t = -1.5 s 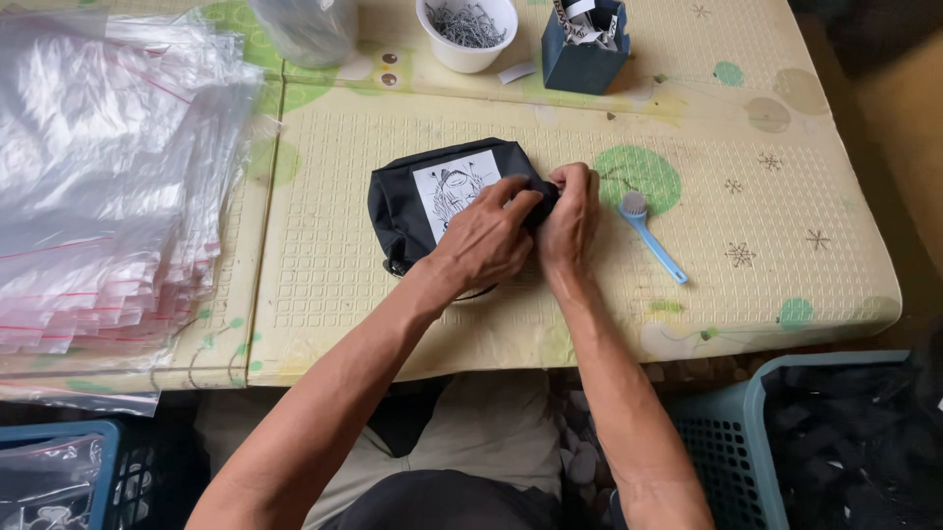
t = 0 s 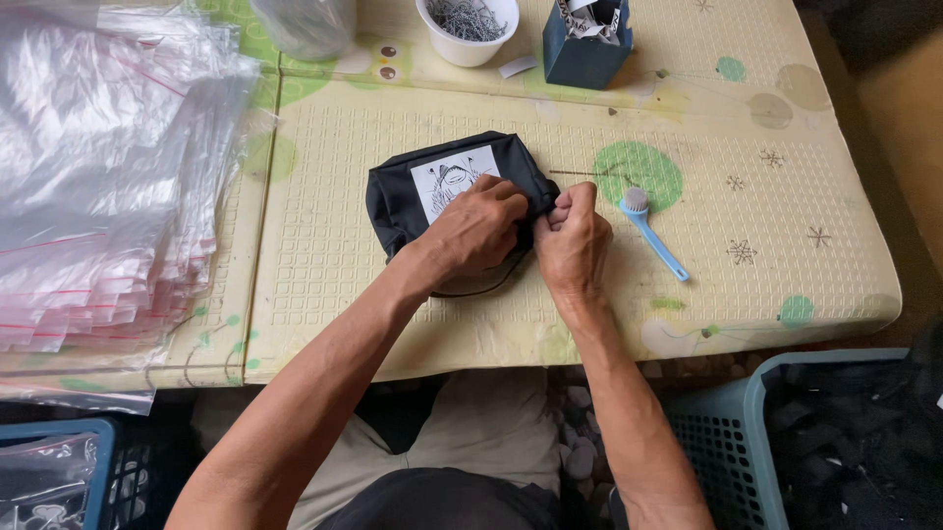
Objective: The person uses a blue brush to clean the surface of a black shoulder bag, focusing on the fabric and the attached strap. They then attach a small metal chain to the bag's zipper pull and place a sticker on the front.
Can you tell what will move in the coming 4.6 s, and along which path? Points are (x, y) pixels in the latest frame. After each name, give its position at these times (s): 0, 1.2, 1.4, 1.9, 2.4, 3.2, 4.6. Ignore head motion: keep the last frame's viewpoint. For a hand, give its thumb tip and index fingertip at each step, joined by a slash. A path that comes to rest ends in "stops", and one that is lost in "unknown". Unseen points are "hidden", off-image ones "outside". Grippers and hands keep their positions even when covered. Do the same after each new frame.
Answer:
left hand: (509, 231)/(516, 223) (439, 293)/(423, 291) (445, 295)/(427, 292) (478, 285)/(447, 267) (527, 218)/(557, 187) (524, 215)/(543, 195) (521, 225)/(548, 187)
right hand: (549, 216)/(563, 209) (552, 208)/(542, 182) (551, 225)/(547, 184) (555, 239)/(572, 221) (557, 222)/(567, 209) (546, 213)/(574, 208) (515, 260)/(525, 256)

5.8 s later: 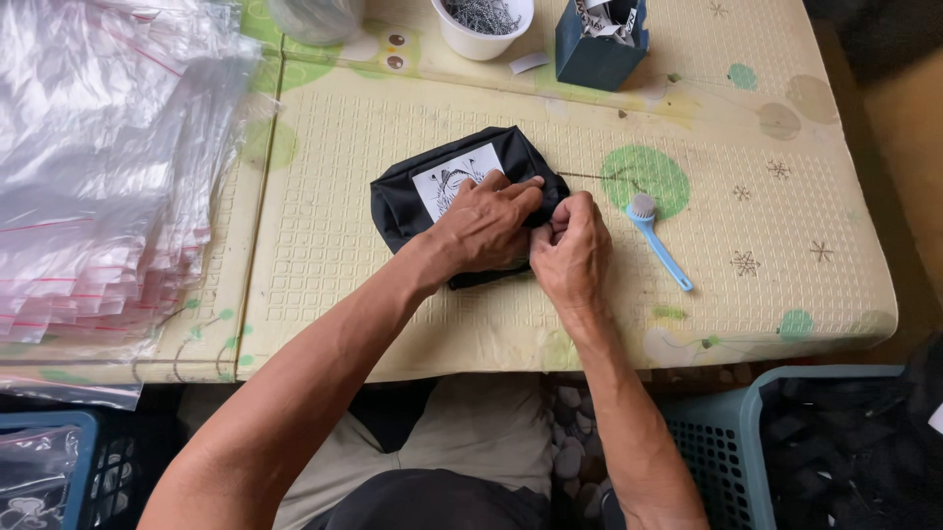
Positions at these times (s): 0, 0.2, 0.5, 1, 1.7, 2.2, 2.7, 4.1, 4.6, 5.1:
black pouch with white SHANKS label: (461, 203) (461, 203) (460, 202) (456, 199) (450, 199) (448, 199) (441, 199) stops
left hand: (521, 236)/(532, 211) (524, 231)/(527, 222) (515, 237)/(532, 230) (513, 242)/(522, 237) (507, 254)/(514, 241) (510, 255)/(515, 245) (484, 254)/(486, 257) (494, 217)/(491, 201) (491, 206)/(489, 191) (459, 106)/(456, 112)
right hand: (549, 226)/(560, 219) (557, 227)/(566, 223) (561, 221)/(574, 212) (561, 224)/(569, 220) (549, 224)/(560, 221) (552, 224)/(548, 220) (542, 205)/(541, 187) outside outside outside

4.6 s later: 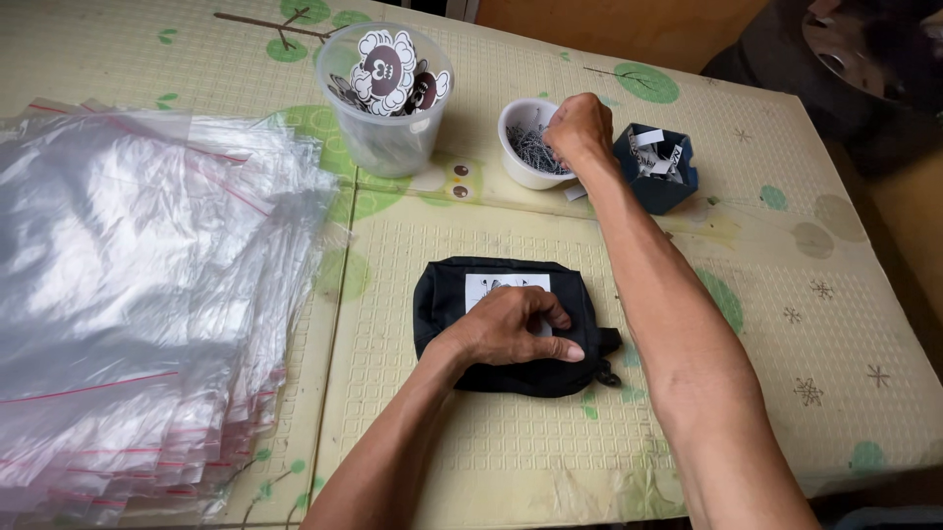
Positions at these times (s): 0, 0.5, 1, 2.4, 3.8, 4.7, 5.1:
small metal ball chain: hidden (585, 122) (567, 252) (530, 280) (510, 266) stops
left hand: (576, 358)/(565, 332) (551, 268)/(544, 268) (543, 271)/(532, 248) (534, 267)/(533, 268) (508, 240)/(511, 237) (493, 234)/(494, 232) (492, 235)/(489, 229)
right hand: (550, 140)/(548, 134) (589, 97)/(601, 83) (604, 236)/(613, 210) (529, 283)/(533, 274) (510, 287)/(511, 280) (510, 289)/(512, 282) (516, 295)/(514, 285)

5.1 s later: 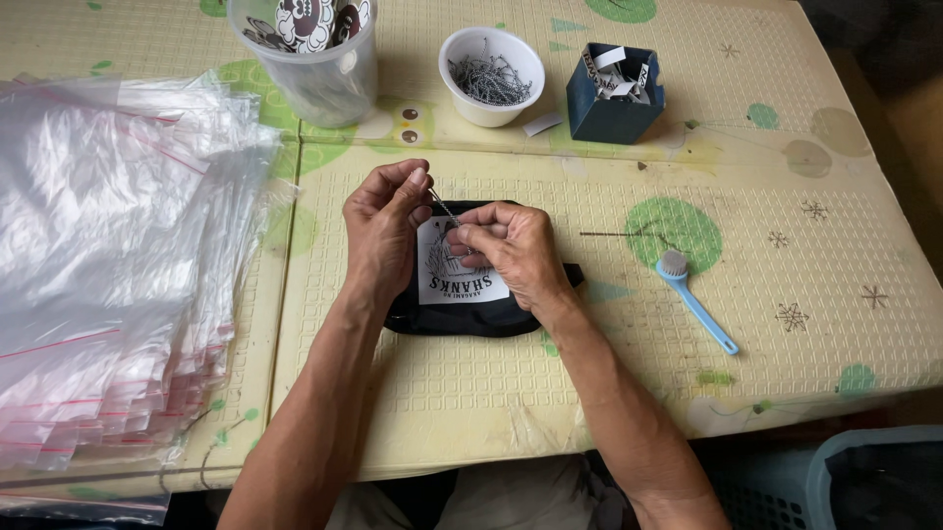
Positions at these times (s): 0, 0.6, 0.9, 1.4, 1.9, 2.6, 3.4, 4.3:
small metal ball chain: (443, 206) (438, 207) (433, 208) (435, 210) (436, 210) (448, 208) (471, 207) (574, 286)
left hand: (423, 169)/(424, 165) (416, 174)/(403, 163) (412, 172)/(399, 167) (417, 180)/(403, 167) (416, 179)/(402, 172) (446, 186)/(434, 180) (463, 198)/(450, 181) (527, 288)/(522, 272)
right hand: (456, 232)/(457, 223) (461, 238)/(458, 224) (461, 242)/(459, 228) (464, 241)/(460, 231) (470, 238)/(466, 229) (452, 230)/(476, 188) (484, 205)/(479, 209) (591, 257)/(584, 262)

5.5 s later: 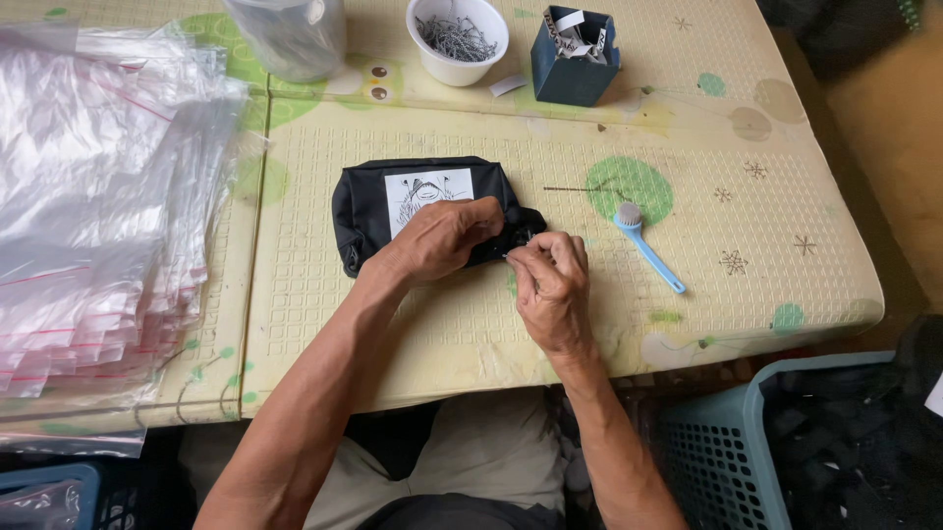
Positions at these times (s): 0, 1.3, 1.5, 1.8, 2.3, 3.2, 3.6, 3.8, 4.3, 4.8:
small metal ball chain: (511, 256) (515, 261) hidden hidden hidden (526, 248) (521, 248) (518, 245) (497, 241) hidden
left hand: (486, 232)/(492, 236) (496, 246)/(498, 243) (493, 249)/(504, 248) (499, 257)/(504, 247) (508, 259)/(504, 241) (501, 258)/(508, 253) (489, 246)/(501, 242) stops
right hand: (513, 250)/(513, 259) (522, 260)/(519, 268) (524, 261)/(521, 268) (523, 264)/(520, 269) (522, 262)/(520, 266) (535, 252)/(537, 254) (523, 254)/(526, 257) (519, 248)/(521, 250) (500, 252)/(502, 256) (502, 252)/(504, 258)

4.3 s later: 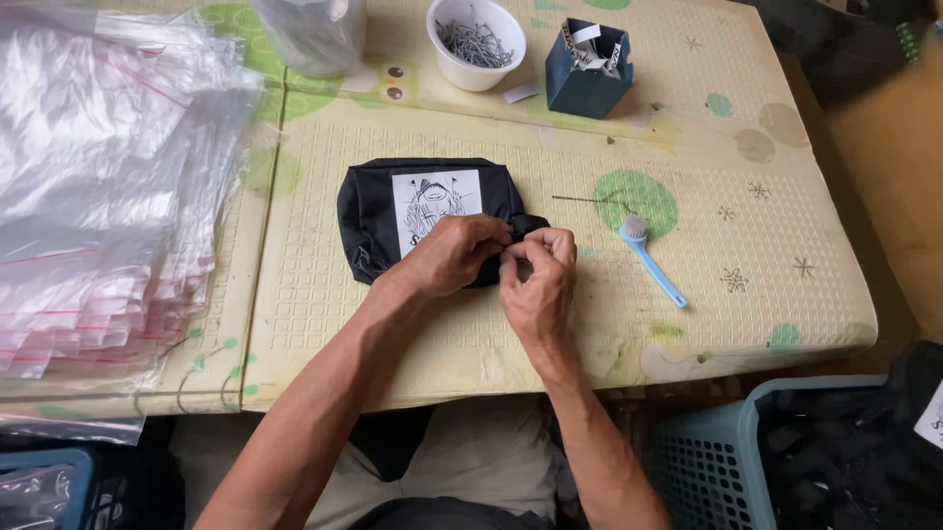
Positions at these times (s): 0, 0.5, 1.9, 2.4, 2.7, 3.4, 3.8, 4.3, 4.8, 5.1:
small metal ball chain: (507, 246) hidden (502, 255) (501, 257) (505, 258) (508, 250) (493, 229) (497, 232) stops
left hand: (500, 245)/(512, 245) (498, 250)/(510, 248) (496, 258)/(503, 250) (490, 262)/(499, 257) (494, 259)/(494, 254) (492, 236)/(493, 234) (489, 220)/(490, 221) (491, 226)/(484, 208) (493, 221)/(487, 212) (478, 187)/(467, 178)
right hand: (509, 257)/(511, 261) (511, 257)/(513, 263) (507, 258)/(510, 263) (507, 261)/(507, 264) (509, 261)/(510, 264) (531, 250)/(520, 245) (500, 233)/(498, 238) stops

